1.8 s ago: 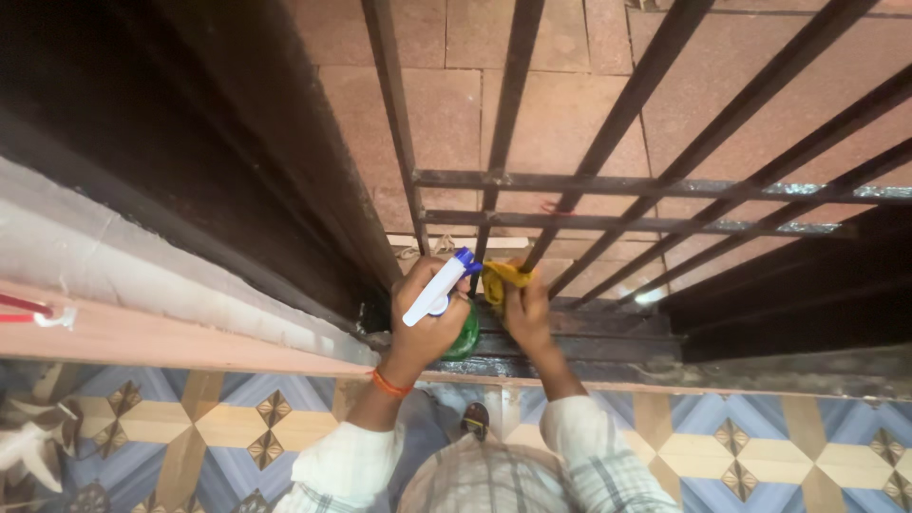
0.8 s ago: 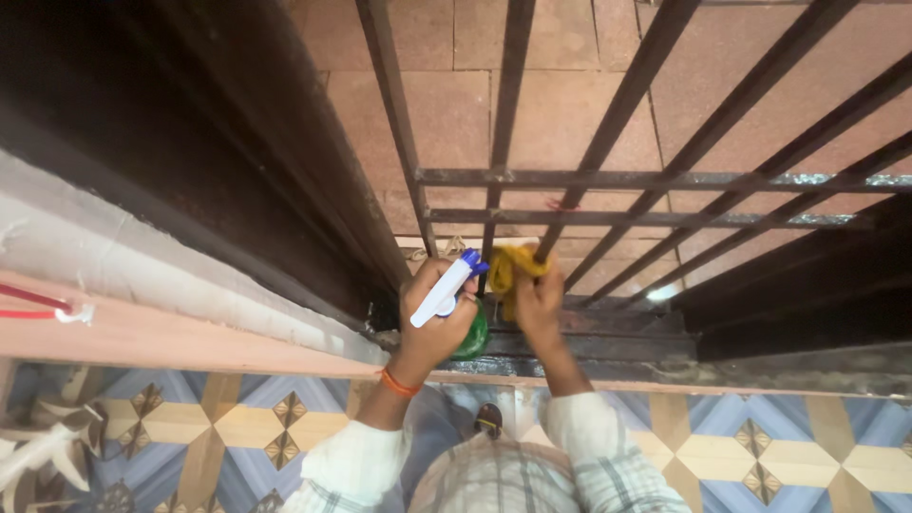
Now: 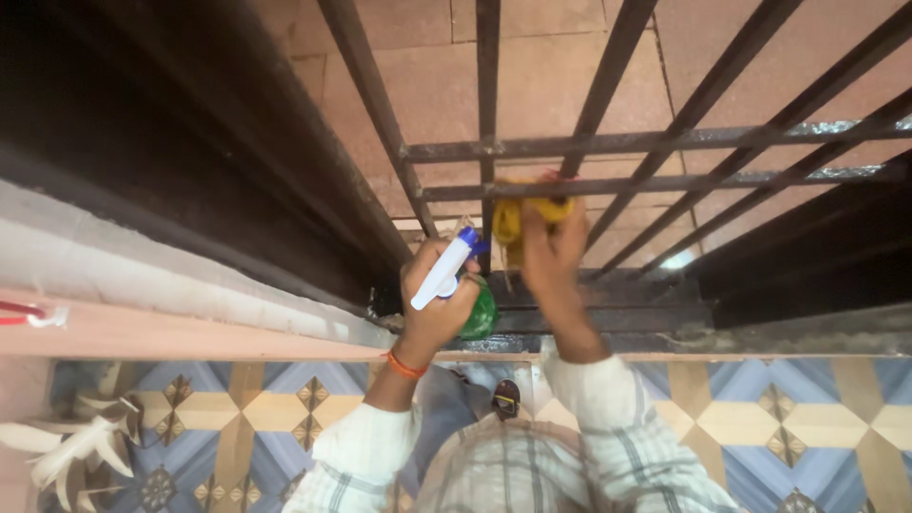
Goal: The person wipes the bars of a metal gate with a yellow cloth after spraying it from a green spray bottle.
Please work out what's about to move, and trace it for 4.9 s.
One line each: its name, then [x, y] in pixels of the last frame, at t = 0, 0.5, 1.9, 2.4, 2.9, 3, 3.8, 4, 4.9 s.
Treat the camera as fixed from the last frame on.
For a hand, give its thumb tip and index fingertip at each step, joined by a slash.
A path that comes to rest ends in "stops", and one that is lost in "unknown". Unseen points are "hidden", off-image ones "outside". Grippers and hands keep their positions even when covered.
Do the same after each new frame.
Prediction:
green spray bottle with white and blue nozzle: [450, 279] [449, 284] [446, 336] [439, 325] [459, 321] [455, 322] [456, 334] stops
yellow cloth: [522, 217] [509, 256] [523, 284] [490, 254] [462, 227] [470, 205] [470, 224] [469, 249] [469, 256]
left hand: [470, 274]/[464, 261] [469, 276]/[464, 265] [465, 311]/[456, 300] [451, 310]/[436, 286] [480, 311]/[461, 287] [484, 314]/[461, 289] [486, 308]/[468, 298] [483, 311]/[469, 299] [483, 316]/[471, 305]
right hand: [533, 210]/[541, 192] [518, 254]/[519, 242] [531, 298]/[529, 283] unknown

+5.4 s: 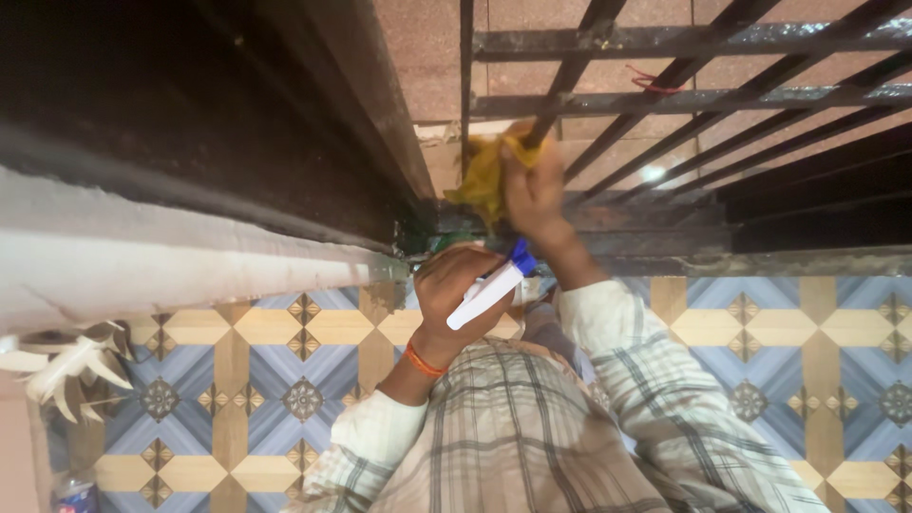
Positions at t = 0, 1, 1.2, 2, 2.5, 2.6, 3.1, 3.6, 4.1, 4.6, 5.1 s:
green spray bottle with white and blue nozzle: [486, 292] [494, 286] [491, 285] [487, 286] [477, 296] [480, 297] [476, 298] [460, 297] [452, 287] [452, 291] [447, 279]
yellow cloth: [489, 171] [488, 182] [502, 152] [520, 208] [478, 127] [476, 128] [469, 187] [466, 156] [465, 181] [457, 197] [461, 156]
left hand: [510, 274]/[497, 259] [520, 276]/[502, 253] [514, 275]/[501, 254] [509, 273]/[498, 255] [510, 271]/[492, 264] [514, 273]/[494, 267] [511, 278]/[493, 272] [484, 274]/[472, 275] [473, 270]/[463, 271] [477, 270]/[464, 272] [471, 263]/[461, 264]
right hand: [507, 148]/[505, 140] [498, 163]/[502, 152] [519, 133]/[533, 113] [550, 218]/[543, 197] [490, 135]/[500, 74] [484, 131]/[493, 79] [474, 163]/[477, 147] [469, 127]/[471, 116] [469, 151]/[468, 139] [466, 150]/[466, 160] [464, 137]/[468, 105]

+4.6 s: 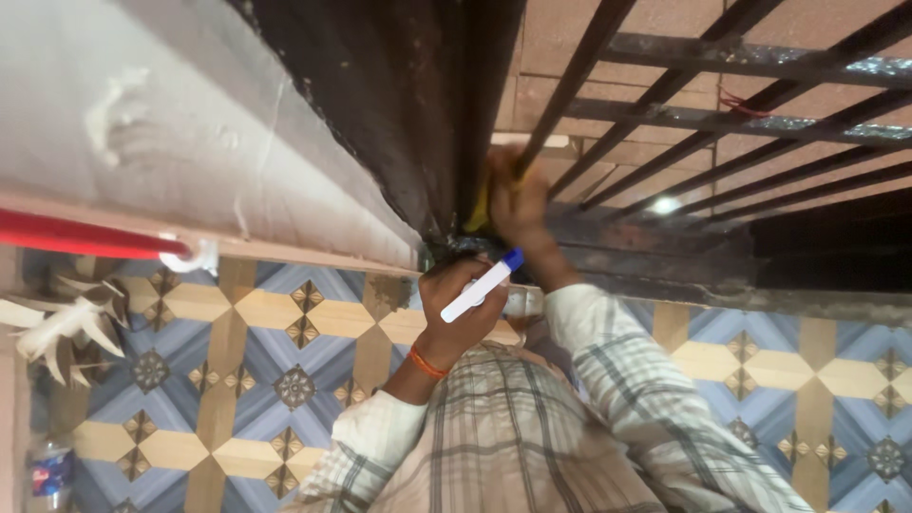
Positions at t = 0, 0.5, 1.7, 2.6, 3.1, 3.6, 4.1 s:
green spray bottle with white and blue nozzle: [477, 291] [473, 279] [470, 275] [491, 275] [513, 278] [524, 288] [535, 292]
yellow cloth: [484, 200] [496, 159] [498, 190] [605, 238] [633, 235] [566, 228] [589, 234]
left hand: [504, 272]/[491, 273] [498, 264]/[488, 265] [498, 260]/[489, 262] [521, 256]/[511, 253] [545, 260]/[531, 254] [550, 272]/[541, 268] [562, 273]/[555, 272]
right hand: [498, 154]/[496, 164] [500, 141]/[506, 110] [506, 214]/[512, 178] [571, 273]/[589, 239] [575, 251]/[587, 213] [533, 246]/[532, 219] [569, 258]/[567, 236]

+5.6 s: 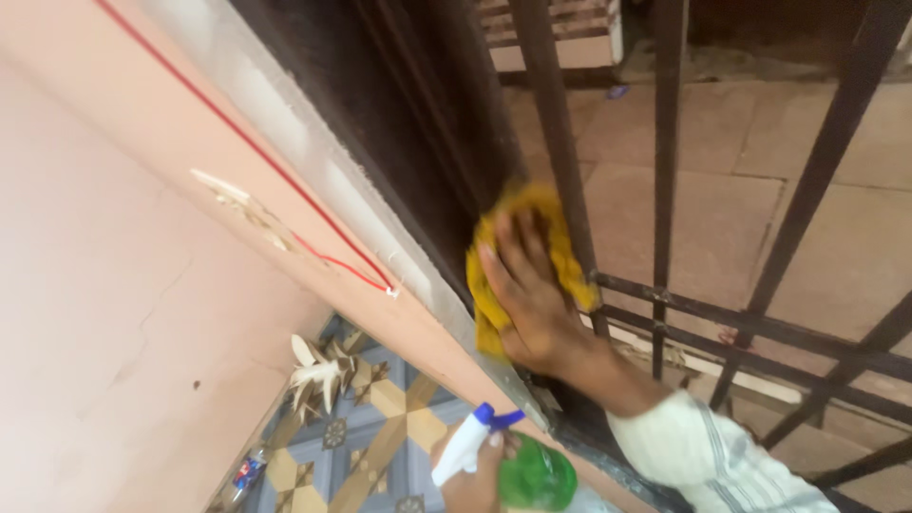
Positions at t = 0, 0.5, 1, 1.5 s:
green spray bottle with white and blue nozzle: [492, 453] [471, 473] [451, 481] outside
yellow cloth: [524, 259] [556, 335] [506, 265] [550, 344]
left hand: [496, 435]/[501, 426] [469, 456]/[459, 407] [422, 489]/[453, 396] outside/[492, 452]
right hand: [516, 305]/[494, 248] [535, 354]/[548, 308] [483, 282]/[491, 226] [540, 362]/[552, 311]

